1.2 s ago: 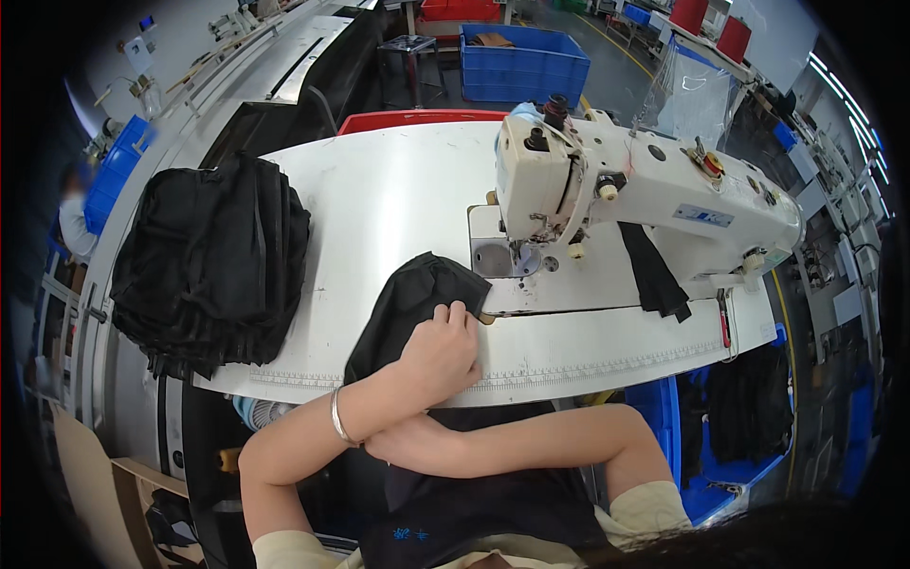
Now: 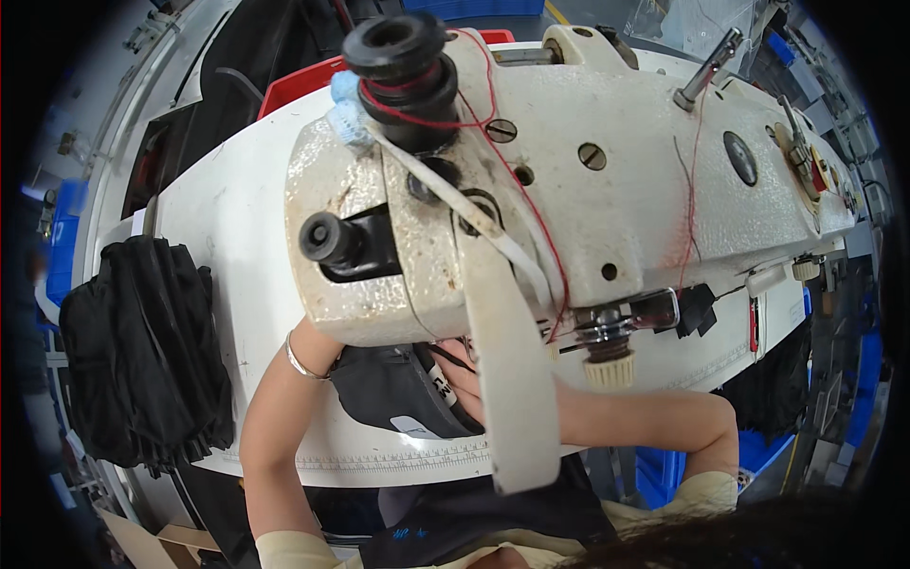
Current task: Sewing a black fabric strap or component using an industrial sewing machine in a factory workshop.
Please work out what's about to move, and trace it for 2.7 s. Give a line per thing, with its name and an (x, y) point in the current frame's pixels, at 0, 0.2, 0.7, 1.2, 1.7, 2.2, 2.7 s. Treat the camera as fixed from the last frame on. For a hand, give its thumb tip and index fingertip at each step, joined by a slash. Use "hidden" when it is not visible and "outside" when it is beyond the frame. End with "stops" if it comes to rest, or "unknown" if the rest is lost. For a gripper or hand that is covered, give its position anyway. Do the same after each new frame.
black fabric strap: hidden hidden hidden hidden hidden (660, 472) (472, 505)
left hand: (421, 262)/(430, 237) (414, 264)/(425, 241) (353, 288)/(360, 262) (589, 349)/(620, 314) (603, 209)/(605, 192) (610, 487)/(610, 465) (465, 508)/(459, 497)
right hand: (479, 406)/(457, 374) (481, 410)/(460, 375) (598, 302)/(598, 275) (626, 192)/(630, 173) (644, 211)/(647, 185) (659, 475)/(634, 468) (476, 512)/(461, 490)

